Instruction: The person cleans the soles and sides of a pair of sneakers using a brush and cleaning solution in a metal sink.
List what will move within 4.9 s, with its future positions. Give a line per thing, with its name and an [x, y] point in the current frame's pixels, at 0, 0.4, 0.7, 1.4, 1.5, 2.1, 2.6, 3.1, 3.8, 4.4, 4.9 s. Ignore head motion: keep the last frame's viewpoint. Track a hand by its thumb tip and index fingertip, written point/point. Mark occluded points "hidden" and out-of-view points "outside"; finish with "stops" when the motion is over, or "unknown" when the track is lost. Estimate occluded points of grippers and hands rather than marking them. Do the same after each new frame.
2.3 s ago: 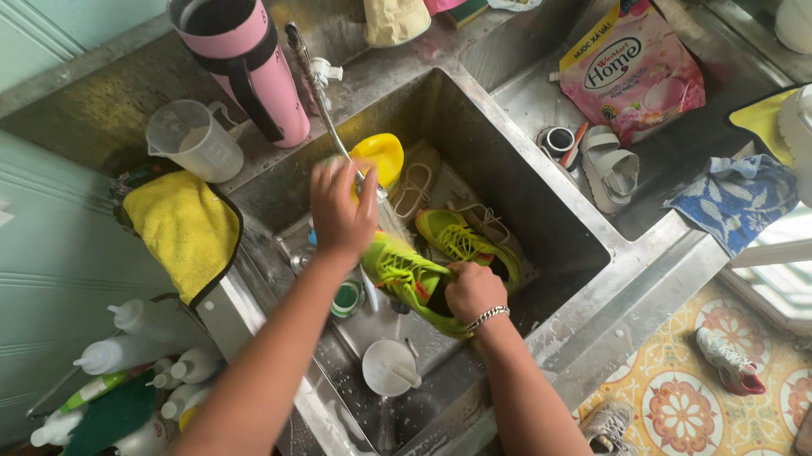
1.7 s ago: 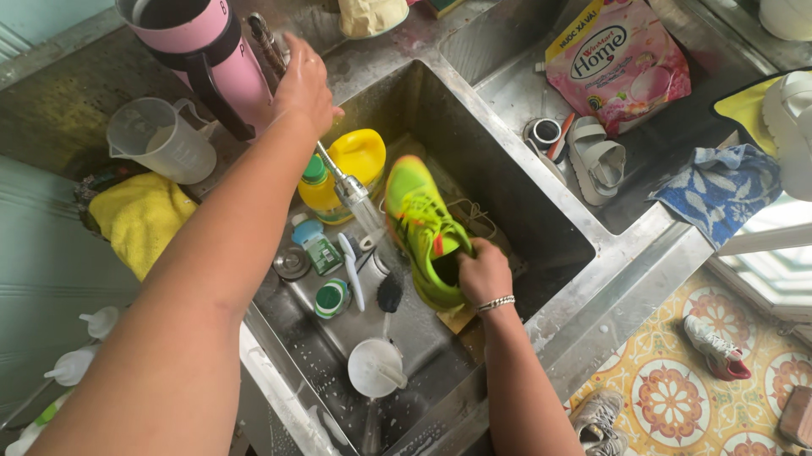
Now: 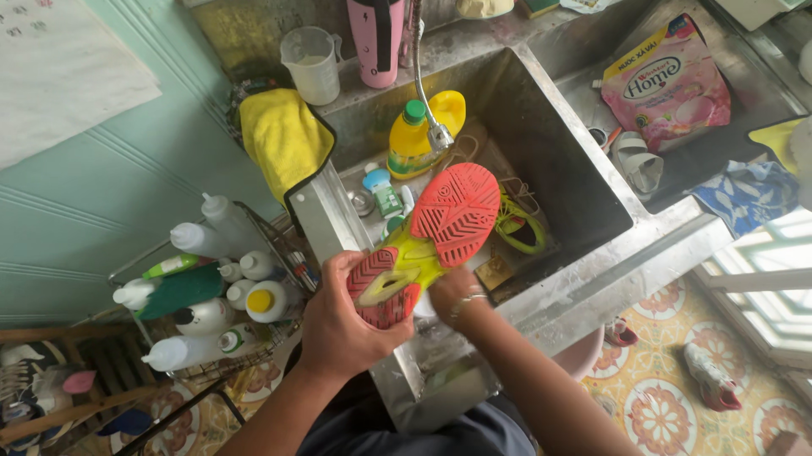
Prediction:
neon yellow sneaker with red sole: [422, 246] [434, 298] [455, 322] [465, 320] [466, 316] [463, 308] [464, 311] [460, 316] [464, 312] [463, 310] [461, 319]
white scrub brush: hidden [548, 268] [468, 350] [476, 368] [470, 373] [466, 374] [458, 381] [473, 336] [441, 367] [436, 369] [473, 351]
left hand: [411, 311]/[360, 256] [422, 346]/[397, 289] [447, 376]/[427, 315] [466, 374]/[441, 319] [469, 373]/[442, 319] [463, 371]/[440, 318] [468, 382]/[443, 320] [462, 376]/[442, 326] [460, 379]/[441, 313] [461, 378]/[437, 310] [455, 384]/[451, 316]
right hand: [429, 281]/[422, 273] [550, 286]/[563, 258] [482, 372]/[481, 336] [491, 400]/[482, 361] [487, 405]/[481, 365] [491, 408]/[478, 366] [478, 414]/[468, 375] [486, 372]/[478, 330] [468, 400]/[456, 362] [469, 402]/[453, 367] [485, 381]/[481, 370]

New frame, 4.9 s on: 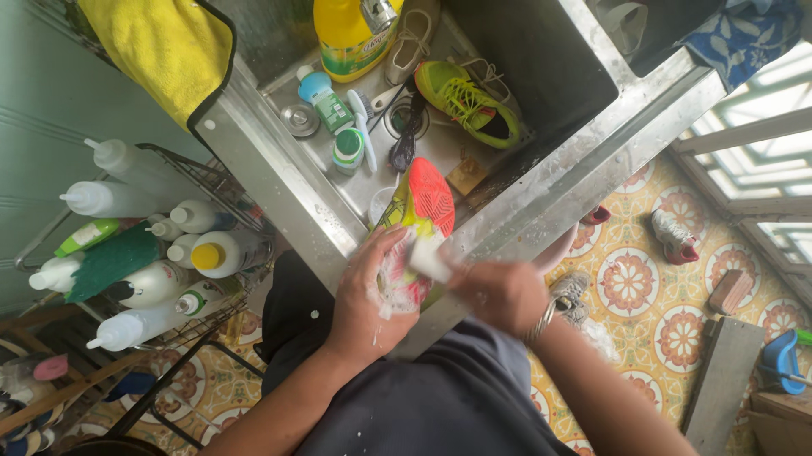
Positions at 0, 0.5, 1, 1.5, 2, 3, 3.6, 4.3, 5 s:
neon yellow sneaker with red sole: [414, 231] [413, 231] [415, 248] [409, 260] [410, 255] [414, 252] [414, 252] [418, 247] [415, 267]
white scrub brush: [433, 262] [444, 251] [426, 258] [450, 236] [468, 228] [461, 253] [435, 280] [427, 276] [475, 214]
left hand: [417, 300]/[400, 230] [410, 301]/[397, 235] [402, 326]/[384, 256] [399, 329]/[383, 263] [402, 330]/[382, 266] [399, 327]/[384, 268] [400, 324]/[383, 262] [399, 328]/[388, 267] [384, 345]/[377, 287]
right hand: [450, 290]/[443, 281] [459, 277]/[450, 244] [445, 295]/[438, 258] [467, 272]/[454, 251] [483, 257]/[479, 224] [471, 290]/[466, 256] [465, 312]/[448, 292] [462, 305]/[443, 277] [488, 243]/[485, 207]

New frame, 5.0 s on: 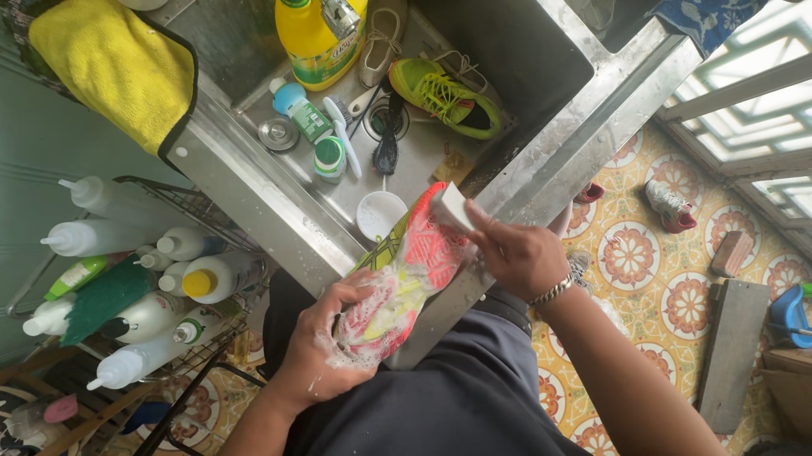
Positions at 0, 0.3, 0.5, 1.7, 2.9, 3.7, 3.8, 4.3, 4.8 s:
neon yellow sneaker with red sole: [400, 272] [396, 275] [395, 274] [390, 277] [391, 272] [395, 266] [401, 264] [399, 238] [397, 230]
white scrub brush: [455, 210] [453, 202] [407, 257] [411, 227] [438, 251] [442, 263] [447, 255] [446, 256] [433, 276]
left hand: [378, 355]/[363, 298] [371, 356]/[358, 300] [370, 357]/[357, 302] [367, 358]/[355, 297] [372, 350]/[350, 289] [384, 348]/[357, 284] [395, 339]/[363, 277] [410, 308]/[372, 244] [414, 303]/[376, 243]
right hand: [472, 237]/[463, 202] [471, 229]/[461, 197] [447, 280]/[422, 258] [451, 263]/[426, 237] [461, 292]/[445, 247] [468, 293]/[458, 257] [471, 288]/[459, 249] [466, 283]/[453, 251] [465, 300]/[446, 267]

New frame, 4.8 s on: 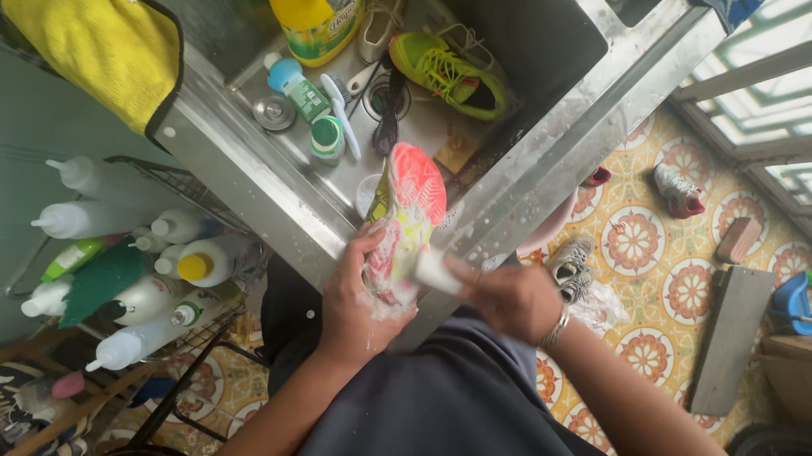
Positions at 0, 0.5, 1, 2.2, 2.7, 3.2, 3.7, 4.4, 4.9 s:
neon yellow sneaker with red sole: [402, 224] [404, 224] [402, 226] [404, 228] [424, 216] [428, 241] [460, 229] [483, 257] [473, 238]
white scrub brush: [438, 271] [406, 312] [425, 293] [434, 243] [513, 158] [501, 159] [467, 248] [544, 203] [471, 261]
left hand: [417, 299]/[381, 237] [421, 297]/[379, 230] [417, 294]/[378, 230] [414, 303]/[393, 242] [418, 326]/[389, 280] [442, 240]/[437, 153] [508, 280]/[492, 154] [524, 288]/[532, 170] [502, 274]/[494, 176]
right hand: [469, 296]/[451, 263] [443, 336]/[426, 305] [455, 313]/[437, 277] [456, 267]/[448, 235] [477, 197]/[471, 181] [474, 231]/[511, 155] [502, 268]/[500, 246] [576, 245]/[575, 198] [516, 291]/[503, 252]

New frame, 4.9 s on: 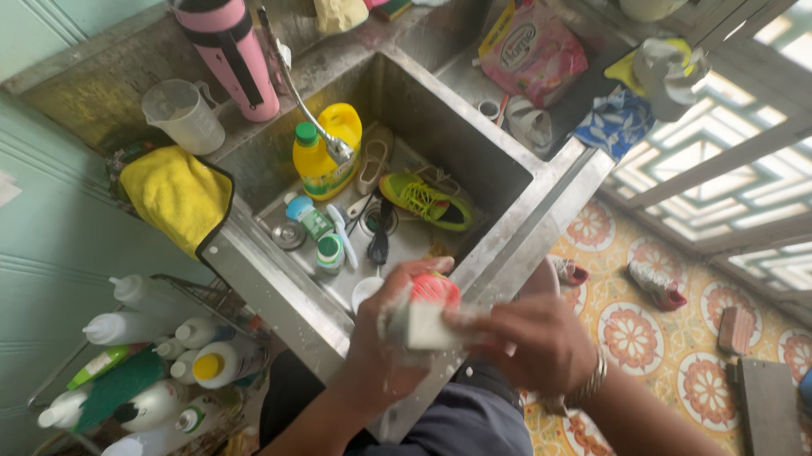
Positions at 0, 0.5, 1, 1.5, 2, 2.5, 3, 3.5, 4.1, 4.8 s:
neon yellow sneaker with red sole: [428, 308] [379, 329] [377, 348] [383, 339] [379, 343] [370, 342] [361, 355] [363, 338] [374, 337] [364, 350]
white scrub brush: [431, 328] [434, 323] [412, 308] [419, 323] [422, 364] [420, 341] [404, 318] [391, 331] [415, 357] [403, 389]
left hand: [449, 332]/[438, 264] [412, 339]/[386, 288] [421, 349]/[386, 300] [371, 314]/[377, 292] [357, 309]/[359, 294] [356, 323]/[351, 302] [357, 329]/[347, 307] [337, 323]/[355, 299] [323, 333]/[365, 296] [345, 358]/[348, 310]
right hand: [470, 351]/[451, 317] [447, 347]/[446, 320] [436, 348]/[439, 317] [429, 359]/[434, 331] [430, 385]/[427, 356] [429, 365]/[430, 338] [427, 357]/[427, 324] [412, 368]/[415, 337] [434, 379]/[425, 348] [419, 408]/[412, 379]

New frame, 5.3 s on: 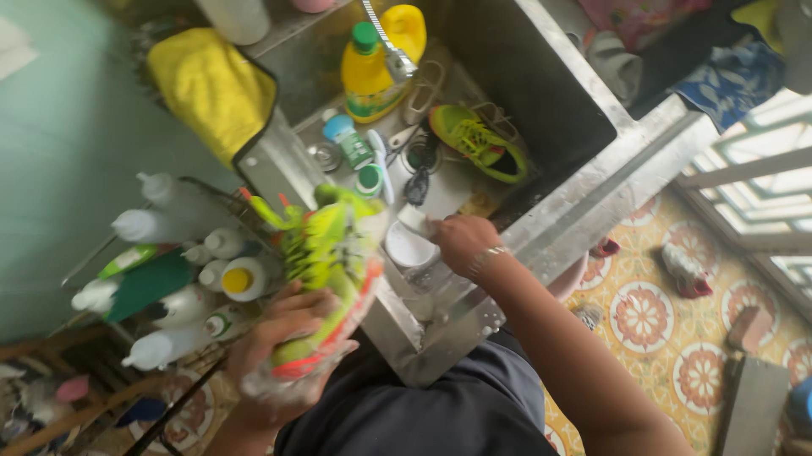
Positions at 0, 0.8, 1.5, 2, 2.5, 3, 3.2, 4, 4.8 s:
neon yellow sneaker with red sole: [320, 285] [397, 249] [435, 239] [431, 245] [431, 247] [433, 245] [429, 258] [421, 277] [418, 279]
white scrub brush: [417, 223] [485, 253] [454, 315] [459, 293] [482, 275] [440, 323] [464, 281] [461, 283] [493, 251]
left hand: [348, 348]/[308, 326] [410, 325]/[411, 277] [450, 303]/[425, 232] [450, 302]/[422, 237] [445, 303]/[434, 255] [433, 313]/[429, 268] [422, 322]/[419, 284] [402, 334]/[407, 295] [396, 343]/[406, 306]
right hand: [450, 242]/[435, 236] [497, 289]/[490, 249] [480, 338]/[474, 306] [482, 324]/[476, 297] [490, 312]/[488, 283] [475, 341]/[465, 317] [485, 312]/[480, 283] [483, 305]/[479, 276] [505, 282]/[497, 258]

